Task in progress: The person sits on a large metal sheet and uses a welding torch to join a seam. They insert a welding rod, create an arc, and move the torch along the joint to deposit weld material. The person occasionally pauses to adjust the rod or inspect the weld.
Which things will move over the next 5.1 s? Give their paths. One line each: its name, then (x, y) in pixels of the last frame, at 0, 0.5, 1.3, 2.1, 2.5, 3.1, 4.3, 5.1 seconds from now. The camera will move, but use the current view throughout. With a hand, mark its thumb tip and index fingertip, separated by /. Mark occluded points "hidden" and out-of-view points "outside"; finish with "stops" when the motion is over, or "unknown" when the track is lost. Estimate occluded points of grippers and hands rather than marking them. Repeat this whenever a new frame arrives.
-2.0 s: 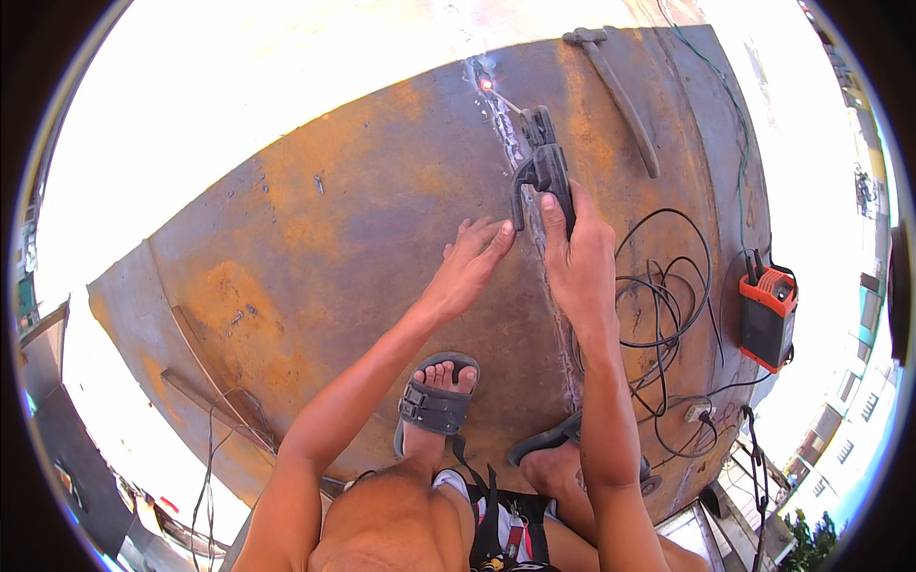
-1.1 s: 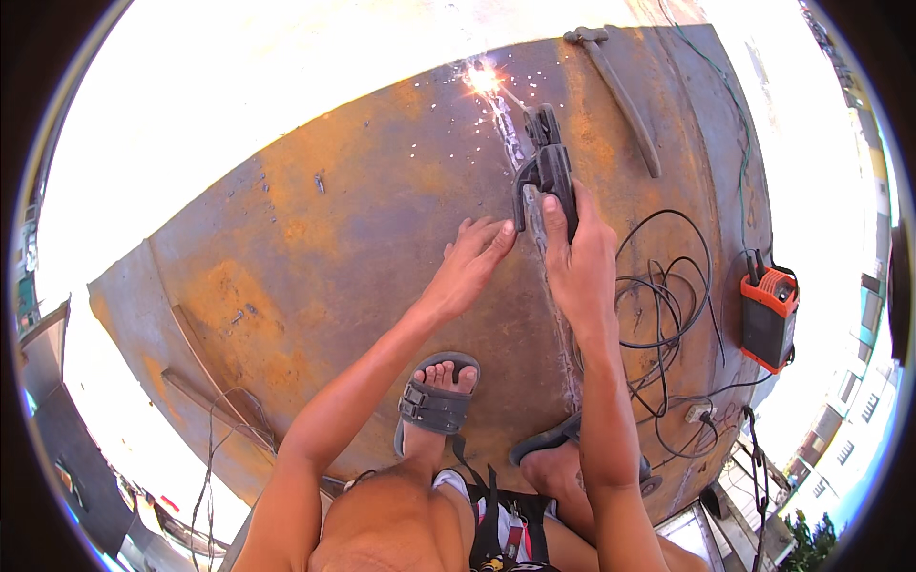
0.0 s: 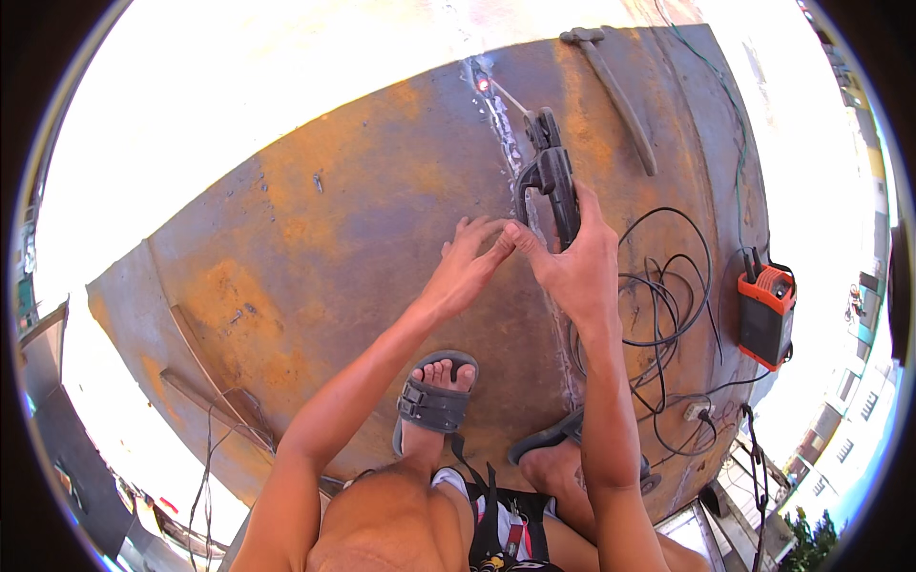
left hand: (512, 233)/(509, 222) (516, 238)/(504, 225) (507, 231)/(502, 222) (505, 230)/(501, 223) (498, 226)/(503, 227) stops

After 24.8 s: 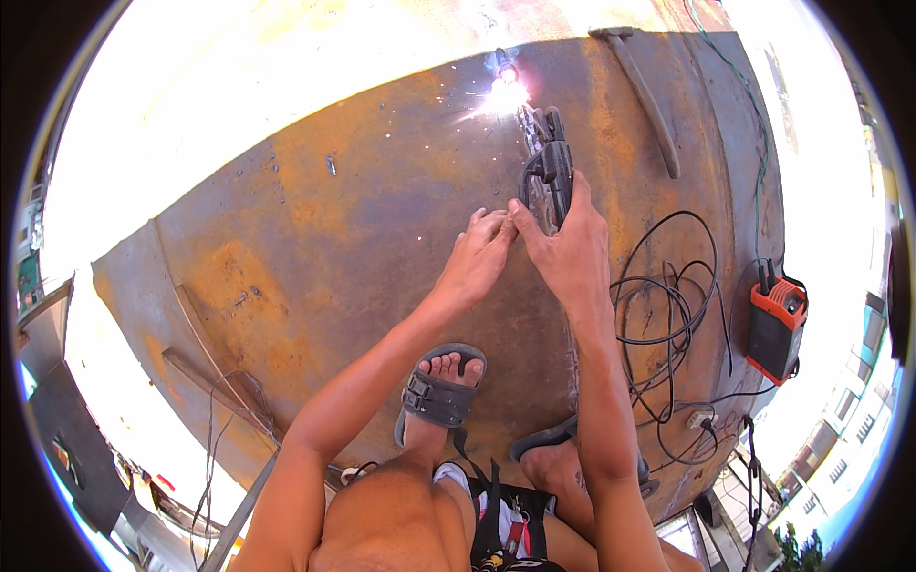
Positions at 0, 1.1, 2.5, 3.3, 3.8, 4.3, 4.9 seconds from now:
black electrode holder with welding rod: (554, 163) (555, 166) (567, 168) (542, 168) (511, 153) (508, 148) (506, 144)
right hand: (514, 204)/(569, 176) (519, 205)/(566, 178) (527, 200)/(577, 177) (542, 196)/(559, 175) (513, 185)/(537, 161) (510, 182)/(536, 159) (508, 180)/(534, 159)

